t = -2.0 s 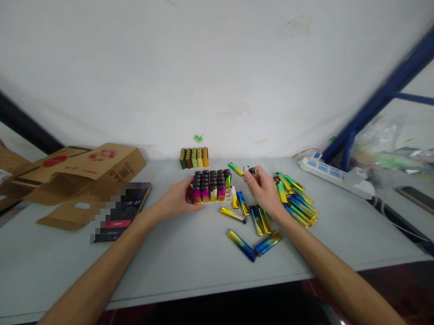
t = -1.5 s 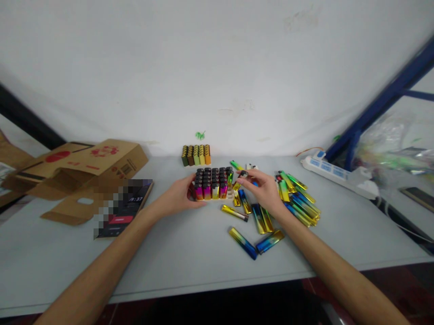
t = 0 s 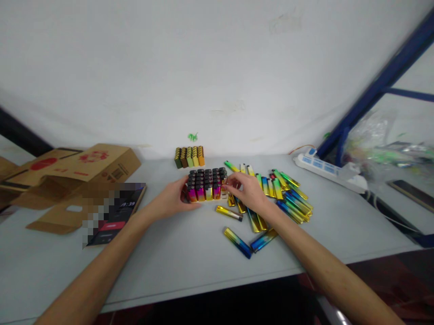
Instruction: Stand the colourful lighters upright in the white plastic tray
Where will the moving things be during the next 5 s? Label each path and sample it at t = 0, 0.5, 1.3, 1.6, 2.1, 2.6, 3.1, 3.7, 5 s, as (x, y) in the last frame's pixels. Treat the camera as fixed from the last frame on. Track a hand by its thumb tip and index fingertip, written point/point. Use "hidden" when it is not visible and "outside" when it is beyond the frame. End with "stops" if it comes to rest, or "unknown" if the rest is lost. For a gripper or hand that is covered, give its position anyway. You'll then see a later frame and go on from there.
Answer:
red and gold lighter: (274, 180) (274, 180) (267, 166) (260, 168) (259, 175) (247, 175) (231, 183) (225, 186) (225, 186)
right hand: (222, 186)/(226, 187) (281, 176)/(278, 175) (264, 166)/(266, 162) (252, 165)/(251, 169) (250, 171)/(259, 183) (243, 172)/(240, 177) (231, 185)/(228, 180) (227, 189)/(226, 182) (289, 187)/(287, 189)

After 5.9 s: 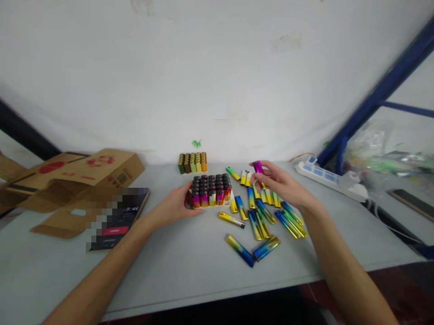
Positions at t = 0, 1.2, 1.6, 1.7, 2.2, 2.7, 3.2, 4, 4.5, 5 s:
tray full of pink lighters: (211, 191) (211, 191) (211, 191) (211, 191) (211, 191) (211, 191) (212, 191) (196, 182) (184, 176) (198, 173)
magenta and gold lighter: (259, 173) (247, 178) (237, 184) (234, 189) (229, 195) (228, 195) (228, 196) (213, 188) (200, 180) (213, 177)
left hand: (204, 209)/(199, 193) (204, 209)/(199, 194) (204, 209)/(201, 190) (204, 209)/(201, 190) (204, 209)/(201, 190) (204, 209)/(200, 190) (208, 210)/(202, 185) (190, 202)/(184, 166) (182, 193)/(174, 166) (196, 189)/(187, 162)
right hand: (256, 174)/(253, 173) (239, 174)/(237, 180) (234, 186)/(234, 187) (231, 190)/(232, 188) (226, 198)/(230, 193) (223, 198)/(234, 196) (222, 211)/(225, 174) (206, 201)/(209, 164) (195, 192)/(196, 161) (207, 188)/(206, 163)

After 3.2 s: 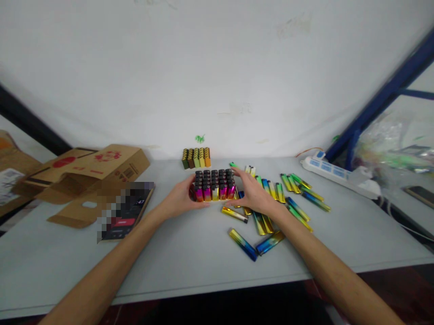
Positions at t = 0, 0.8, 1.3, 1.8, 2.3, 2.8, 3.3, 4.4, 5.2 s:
tray full of pink lighters: (215, 186) (200, 177) (188, 171) (202, 168) (206, 171) stops
white plastic tray: hidden (205, 200) (205, 200) (205, 200) (205, 200) (205, 200) (214, 203) (223, 196) (220, 200)
magenta and gold lighter: (231, 191) (217, 182) (204, 175) (217, 173) (221, 175) (220, 174) (220, 174) hidden hidden
white and gold lighter: (235, 215) (235, 215) (235, 215) (235, 215) (235, 215) (235, 215) (234, 222) (262, 185) (263, 185)
left hand: (211, 205)/(206, 180) (193, 197)/(187, 161) (186, 188)/(178, 161) (199, 184)/(191, 158) (204, 186)/(194, 158) (188, 196)/(184, 176) (201, 214)/(205, 203) (216, 214)/(219, 187) (214, 214)/(216, 187)
right hand: (226, 206)/(229, 169) (209, 196)/(213, 159) (199, 187)/(199, 156) (210, 183)/(210, 158) (216, 184)/(213, 157) (234, 185)/(234, 180) (237, 226)/(230, 221) (260, 171)/(253, 175) (261, 177)/(263, 189)

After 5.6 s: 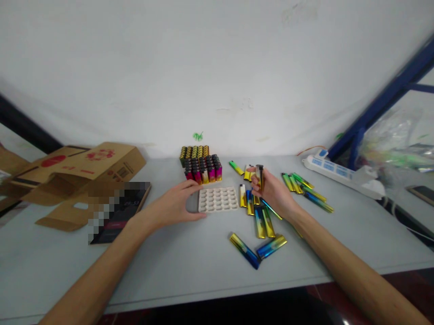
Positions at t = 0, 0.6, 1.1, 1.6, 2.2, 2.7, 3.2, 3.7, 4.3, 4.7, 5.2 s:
white and gold lighter: (260, 179) (204, 185) (203, 189) stops
blue and gold lighter: (272, 247) (272, 247) (272, 247) (272, 247) (272, 245) (267, 234) (262, 213) (249, 176) (245, 189) (240, 184) (219, 194)
left hand: (205, 214)/(205, 190) (211, 218)/(206, 198) (212, 219)/(204, 199) stops
right hand: (261, 168)/(251, 175) (206, 188)/(210, 179) (204, 192)/(205, 186) (249, 203)/(245, 198) (276, 251)/(266, 246) (275, 236)/(264, 231) (253, 224)/(256, 215) (246, 162)/(247, 184) (240, 176)/(244, 195) (240, 172)/(230, 181) (216, 194)/(216, 191)

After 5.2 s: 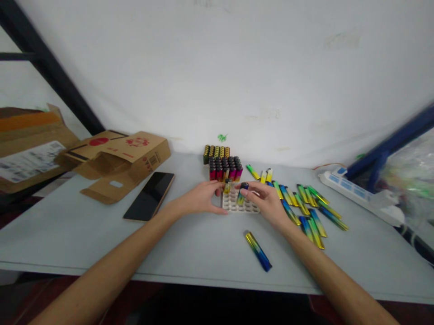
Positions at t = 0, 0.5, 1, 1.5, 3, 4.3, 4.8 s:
blue and gold lighter: (242, 192) (228, 190) (229, 186) stops
blue and gold lighter: (258, 251) (258, 251) (258, 251) (266, 247) (271, 188) (234, 190) (229, 192)
right hand: (241, 192)/(238, 189) (227, 193)/(226, 190) (234, 206)/(243, 207) (255, 239)/(258, 239) (262, 183)/(271, 198) (229, 195)/(230, 190) (225, 198)/(231, 190)

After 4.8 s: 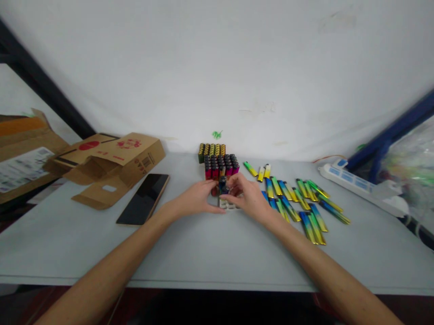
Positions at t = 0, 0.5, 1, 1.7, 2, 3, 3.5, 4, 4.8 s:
green and gold lighter: (318, 190) (318, 190) (318, 188) (317, 187) (308, 167) (272, 185) (261, 185) (254, 184) (264, 190)
right hand: (221, 197)/(226, 189) (222, 199)/(227, 191) (286, 174)/(287, 174) (313, 187)/(315, 186) (300, 167)/(301, 166) (264, 178)/(268, 191) (260, 174)/(250, 184) (254, 178)/(247, 185) (258, 181)/(262, 197)

